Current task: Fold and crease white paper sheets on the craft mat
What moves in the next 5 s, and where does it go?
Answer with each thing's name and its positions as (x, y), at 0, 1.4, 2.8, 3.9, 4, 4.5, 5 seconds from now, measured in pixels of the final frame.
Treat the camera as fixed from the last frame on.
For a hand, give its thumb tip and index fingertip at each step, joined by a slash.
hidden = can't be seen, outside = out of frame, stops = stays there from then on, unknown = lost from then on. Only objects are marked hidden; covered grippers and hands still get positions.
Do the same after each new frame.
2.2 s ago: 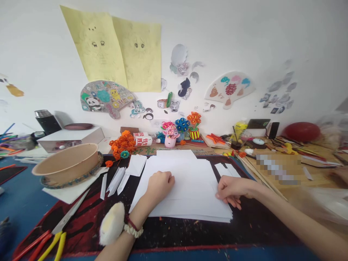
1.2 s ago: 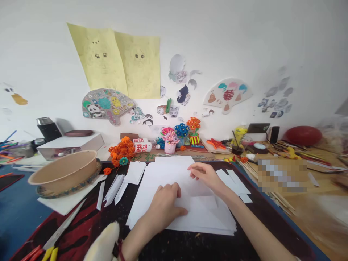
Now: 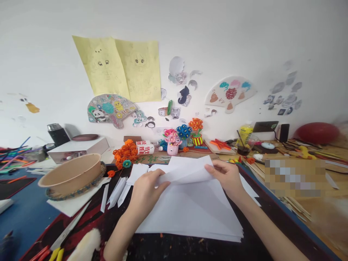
white paper sheet with a folded edge: (185, 174) (184, 222) (195, 228) (189, 227) (189, 227) (190, 233) (190, 232)
left hand: (167, 181)/(165, 181) (169, 194)/(171, 188) (165, 200)/(177, 190) (166, 200)/(170, 205) (176, 195)/(178, 202) (188, 193)/(183, 196) (186, 194)/(182, 194)
right hand: (205, 166)/(204, 169) (194, 193)/(188, 184) (221, 191)/(205, 191) (198, 203)/(186, 192) (197, 204)/(184, 193) (198, 203)/(185, 196) (201, 205)/(186, 195)

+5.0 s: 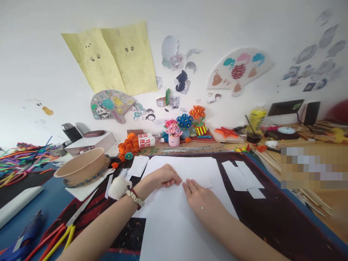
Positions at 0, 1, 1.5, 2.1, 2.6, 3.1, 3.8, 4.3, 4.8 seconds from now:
left hand: (181, 184)/(176, 184) (169, 185)/(167, 186) (155, 187)/(151, 188) (163, 180)/(163, 186) (165, 179)/(165, 183) stops
right hand: (198, 195)/(183, 185) (199, 196)/(184, 185) (202, 199)/(183, 187) (177, 183)/(181, 189) (174, 187)/(181, 189) (176, 186)/(185, 189) (191, 184)/(202, 188) (200, 183)/(212, 187) (205, 180)/(216, 185)

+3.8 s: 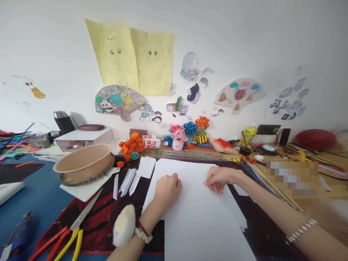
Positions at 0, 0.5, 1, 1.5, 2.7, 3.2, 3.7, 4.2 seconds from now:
white paper sheet with a folded edge: (200, 220) (199, 220) (199, 219) (198, 211) (224, 204) (222, 211) (223, 223) (227, 223)
left hand: (176, 181)/(175, 185) (176, 181)/(175, 185) (177, 181)/(176, 185) (182, 184)/(182, 189) (192, 176)/(184, 185) (191, 189)/(186, 187) (184, 178)/(182, 182) (190, 179)/(188, 183)
right hand: (203, 187)/(212, 191) (211, 186)/(221, 191) (214, 184)/(224, 189) (202, 172)/(200, 172) (187, 163)/(195, 164) (183, 172)/(187, 174) (188, 181)/(190, 186) (191, 180)/(194, 187)

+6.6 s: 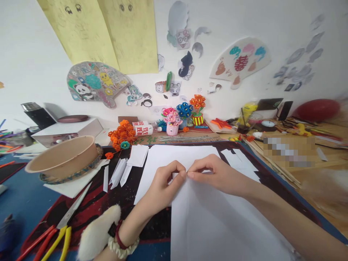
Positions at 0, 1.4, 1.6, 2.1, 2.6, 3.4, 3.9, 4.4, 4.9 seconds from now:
white paper sheet with a folded edge: (226, 220) (220, 219) (219, 218) (220, 193) (220, 189) stops
left hand: (187, 173)/(184, 181) (183, 173)/(183, 182) (183, 171)/(182, 179) (167, 164)/(165, 173) (164, 165)/(163, 171) (163, 168)/(163, 175) (164, 165)/(162, 173) (165, 168)/(164, 177) (167, 169)/(163, 179)
right hand: (189, 176)/(191, 187) (186, 175)/(190, 185) (185, 173)/(187, 181) (177, 160)/(177, 163) (173, 159)/(173, 155) (173, 161)/(174, 166) stops

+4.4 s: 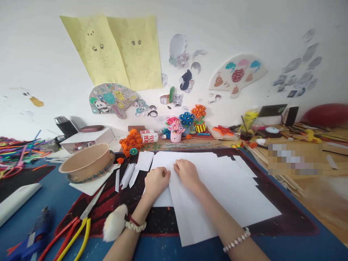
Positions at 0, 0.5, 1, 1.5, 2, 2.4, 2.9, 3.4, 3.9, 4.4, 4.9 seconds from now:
left hand: (168, 172)/(167, 180) (170, 173)/(166, 182) (170, 176)/(166, 184) (168, 176)/(166, 185) (168, 178)/(165, 185) (170, 180)/(165, 187) (168, 178)/(165, 186) (171, 177)/(167, 187) (170, 172)/(167, 181) (170, 171)/(166, 180) (172, 174)/(166, 183)

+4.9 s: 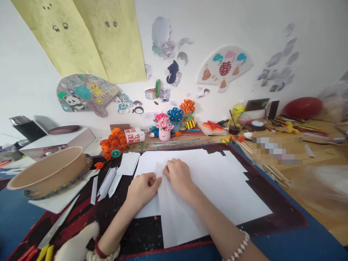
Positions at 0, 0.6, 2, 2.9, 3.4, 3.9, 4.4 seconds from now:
white paper sheet with a folded edge: (207, 192) (208, 193) (203, 185) (202, 185) (202, 185) (201, 181) (197, 175)

